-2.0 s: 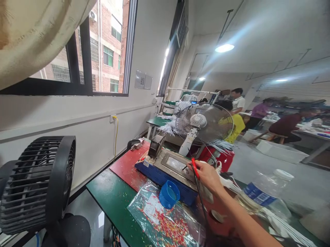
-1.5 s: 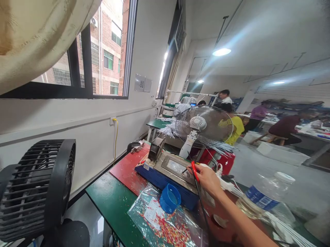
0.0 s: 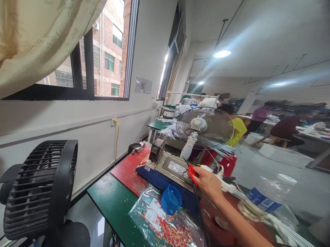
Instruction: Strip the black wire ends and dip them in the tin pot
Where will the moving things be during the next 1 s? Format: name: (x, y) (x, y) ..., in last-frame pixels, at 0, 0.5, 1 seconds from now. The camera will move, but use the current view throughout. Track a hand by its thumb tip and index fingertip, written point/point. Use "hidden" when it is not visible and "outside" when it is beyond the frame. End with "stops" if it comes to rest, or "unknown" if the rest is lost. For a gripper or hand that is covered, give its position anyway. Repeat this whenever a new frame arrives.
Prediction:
left hand: (133, 152)/(143, 150) (134, 162)/(142, 160) (133, 157)/(139, 156)

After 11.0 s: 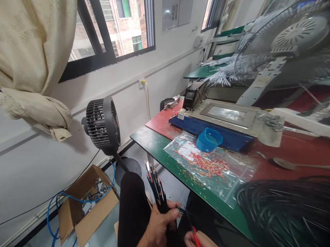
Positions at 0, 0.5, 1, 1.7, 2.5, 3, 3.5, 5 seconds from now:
red-handled scissors: hidden hidden (199, 215) (202, 217) hidden hidden (204, 220) (210, 225)
bundle of black wires: (160, 198) (160, 200) (164, 203) (165, 203) (165, 204) (165, 202) (166, 202) (151, 199)
left hand: (178, 210)/(173, 205) (179, 212)/(174, 206) (184, 219)/(181, 213) (186, 218)/(187, 217) (184, 216)/(186, 217) (183, 214)/(187, 218) (183, 213)/(186, 219) (158, 194)/(159, 191)

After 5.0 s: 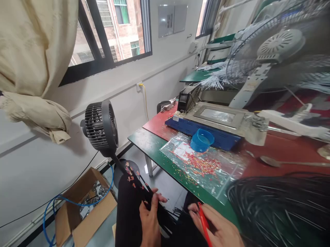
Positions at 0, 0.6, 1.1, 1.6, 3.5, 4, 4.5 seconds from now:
red-handled scissors: (203, 220) (177, 214) (181, 226) (195, 205) hidden (185, 196) (186, 199)
bundle of black wires: (147, 197) (149, 197) (141, 197) (159, 202) (157, 191) (156, 194) (157, 195)
left hand: (154, 192)/(155, 190) (154, 189)/(154, 188) (147, 195)/(148, 191) (170, 208)/(172, 211) (170, 194)/(173, 199) (171, 201)/(173, 204) (171, 200)/(175, 212)
right hand: (192, 214)/(191, 215) (171, 210)/(172, 217) (170, 219)/(174, 230) (180, 205)/(175, 200) unknown

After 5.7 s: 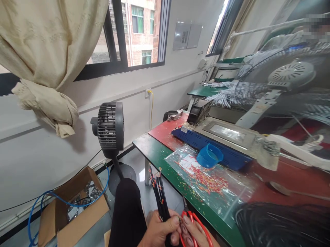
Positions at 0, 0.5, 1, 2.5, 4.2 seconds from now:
left hand: (176, 216)/(180, 230) (177, 213)/(179, 222) (176, 213)/(179, 222) (182, 224)/(184, 230) (179, 215)/(182, 227)

